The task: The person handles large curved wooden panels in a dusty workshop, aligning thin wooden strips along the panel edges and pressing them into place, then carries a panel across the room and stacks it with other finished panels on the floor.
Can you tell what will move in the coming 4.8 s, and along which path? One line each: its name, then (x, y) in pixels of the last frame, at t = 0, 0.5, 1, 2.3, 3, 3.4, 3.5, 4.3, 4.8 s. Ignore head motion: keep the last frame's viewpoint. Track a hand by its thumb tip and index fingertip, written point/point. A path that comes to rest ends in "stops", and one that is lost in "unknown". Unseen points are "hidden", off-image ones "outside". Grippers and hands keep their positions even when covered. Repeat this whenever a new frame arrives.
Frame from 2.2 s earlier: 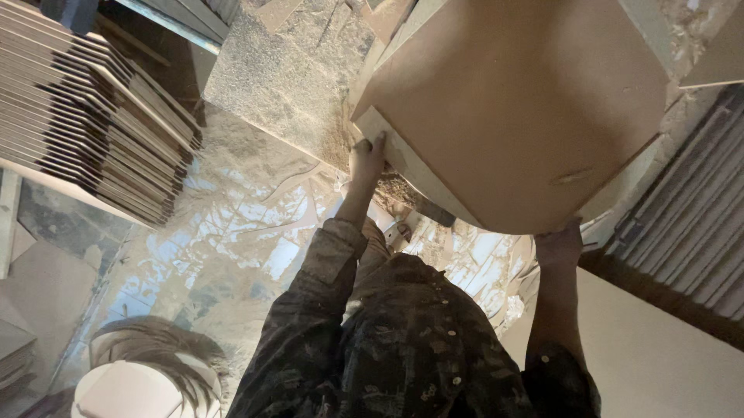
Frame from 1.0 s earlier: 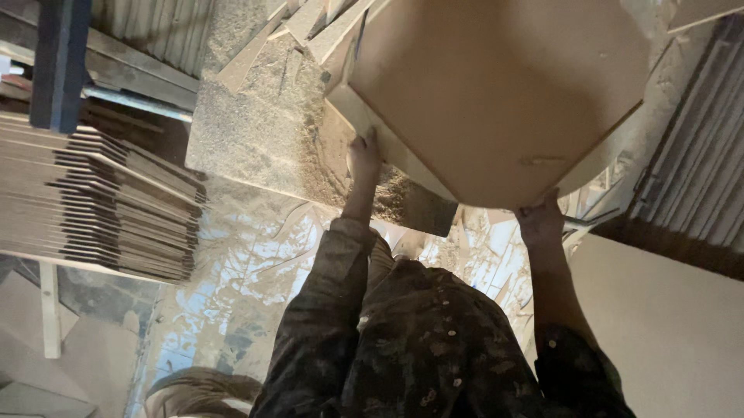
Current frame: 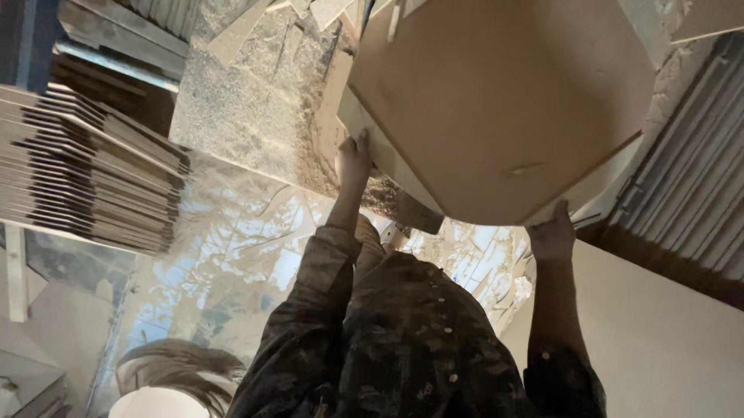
round wooden panel with edge strips: (500, 87) (495, 88) (492, 93) (516, 51) (496, 95) (497, 92) (495, 93) (498, 80) (511, 60)
left hand: (365, 129)/(365, 147) (364, 134)/(366, 151) (362, 130)/(365, 150) (400, 77)/(393, 95) (384, 156)/(385, 167) (381, 144)/(381, 148) (381, 149)/(380, 154) (391, 130)/(388, 136) (395, 84)/(384, 80)
right hand: (566, 203)/(554, 188) (530, 212)/(547, 198) (558, 210)/(545, 198) (538, 168)/(519, 165) (532, 217)/(518, 211) (523, 215)/(505, 208) (522, 219)/(504, 212) (502, 203)/(483, 199) (500, 179)/(483, 178)

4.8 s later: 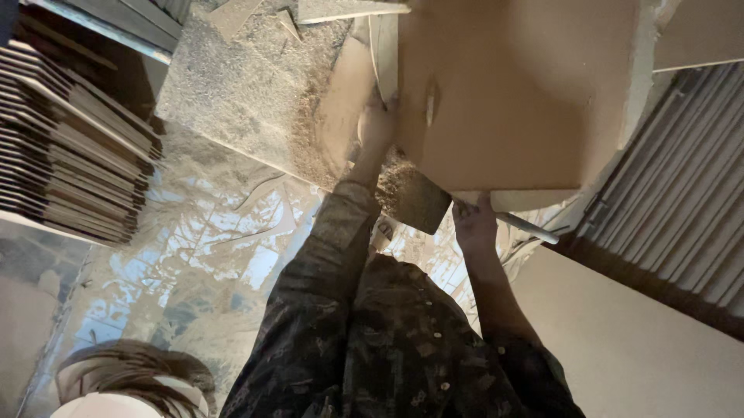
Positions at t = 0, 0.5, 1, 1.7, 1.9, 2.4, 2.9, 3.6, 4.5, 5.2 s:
round wooden panel with edge strips: (511, 70) (497, 105) (508, 94) (511, 100) (514, 103) (508, 98) (503, 110) (507, 105) (501, 109) (496, 108)
left hand: (398, 81)/(386, 76) (379, 131)/(374, 127) (383, 85)/(372, 85) (380, 94)/(374, 111) (379, 87)/(372, 79) (383, 88)/(382, 66) (376, 76)/(364, 87) (376, 60)/(364, 75) (371, 119)/(367, 128) (367, 100)/(359, 113)
right hand: (491, 185)/(473, 183) (523, 221)/(512, 208) (522, 209)/(513, 198) (509, 210)/(503, 200) (512, 204)/(504, 195) (508, 197)/(504, 185) (486, 211)/(481, 201) (469, 213)/(459, 207) (450, 225)/(433, 219) (402, 228)/(414, 214)

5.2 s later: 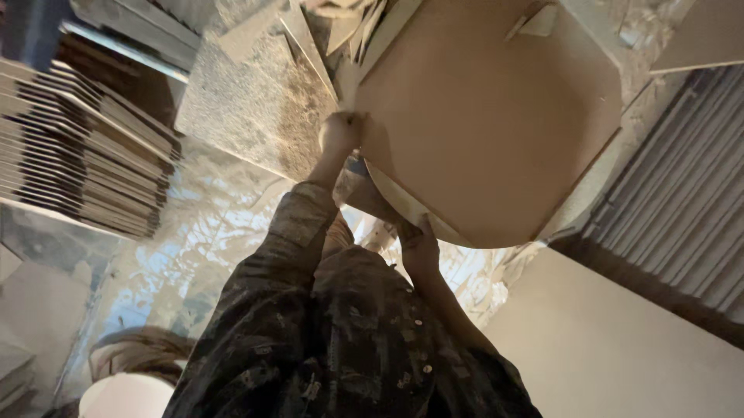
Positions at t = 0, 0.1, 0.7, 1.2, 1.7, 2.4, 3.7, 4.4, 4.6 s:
round wooden panel with edge strips: (491, 116) (489, 107) (551, 96) (526, 115) (241, 227) (240, 275) outside outside outside
left hand: (368, 109)/(361, 120) (370, 103)/(365, 116) (346, 217)/(335, 230) (303, 359)/(303, 363) outside (356, 411)/(373, 404) outside outside outside
right hand: (401, 229)/(413, 215) (405, 221)/(420, 207) (540, 230)/(558, 218) (550, 242)/(565, 229) (328, 270)/(316, 250) (217, 315)/(218, 309) outside outside outside

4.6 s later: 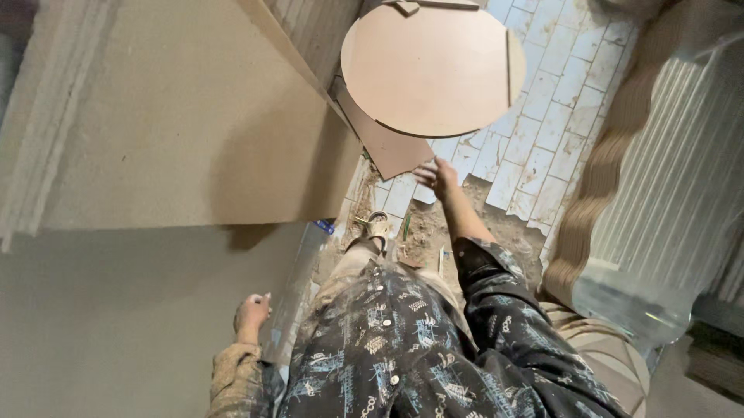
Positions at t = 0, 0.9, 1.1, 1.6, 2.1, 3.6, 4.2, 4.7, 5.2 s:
round wooden panel with edge strips: (432, 70) (414, 57) stops
left hand: (274, 290)/(270, 301) (327, 185)/(315, 194) (353, 175)/(339, 181) (361, 249)/(360, 242) (467, 301)/(478, 304) outside outside outside outside
right hand: (435, 148)/(426, 151) (448, 270)/(456, 265) (431, 319)/(437, 316) (384, 398)/(381, 398) (362, 412)/(355, 410) outside outside outside outside

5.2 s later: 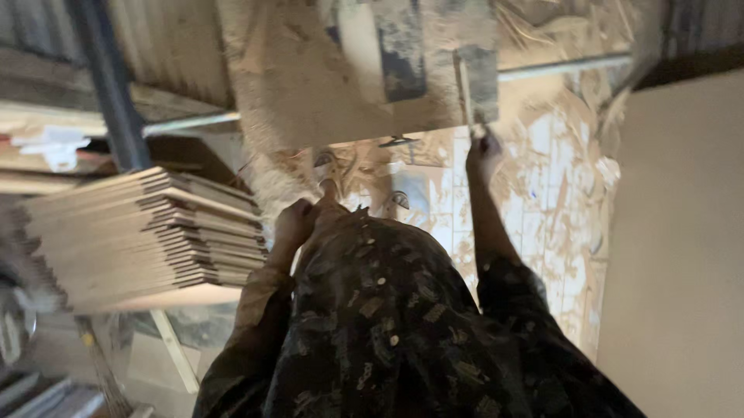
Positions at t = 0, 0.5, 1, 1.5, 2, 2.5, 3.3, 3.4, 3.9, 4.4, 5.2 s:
narrow wooden scrap stick: (466, 93) (411, 126) (378, 133) (310, 121) (302, 134) (300, 66) hidden hidden hidden (347, 40) outside
left hand: (319, 206)/(310, 211) (300, 237)/(292, 243) (271, 215)/(262, 218) (296, 168)/(290, 158) (282, 142)/(283, 125) (281, 55)/(290, 45) outside (315, 70)/(317, 66) outside (319, 38)/(323, 27) outside
right hand: (474, 125)/(481, 116) (393, 163)/(406, 142) (370, 171)/(373, 153) (312, 160)/(320, 144) (348, 185)/(357, 166) (386, 220)/(405, 214) (377, 224)/(395, 225) (375, 225)/(393, 225) (371, 232)/(390, 236) (370, 232)/(387, 236) (372, 243)/(388, 249)

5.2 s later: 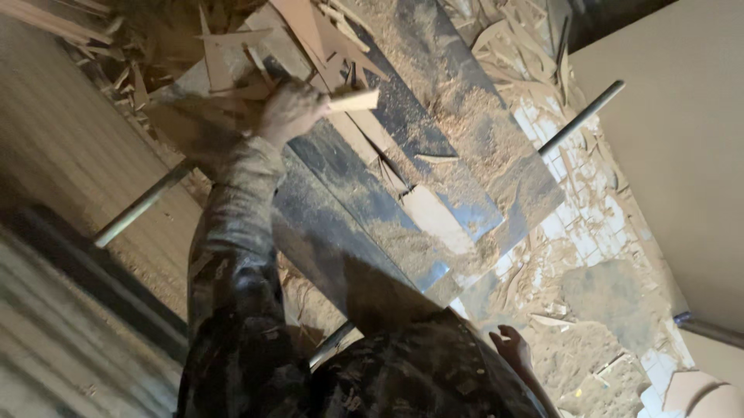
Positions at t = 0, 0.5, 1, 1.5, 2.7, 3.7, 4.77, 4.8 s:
narrow wooden scrap stick: (346, 103) outside hidden hidden hidden hidden hidden hidden
left hand: (321, 97)/(315, 88) outside (41, 68)/outside (392, 381)/(369, 386) outside outside (678, 365)/(682, 358) (691, 368)/(692, 361)
right hand: (487, 328)/(498, 320) (483, 332)/(495, 326) (477, 283)/(483, 272) (503, 251)/(496, 242) (570, 341)/(572, 328) (541, 397)/(541, 378) (731, 385)/(718, 364) (739, 388)/(722, 366)

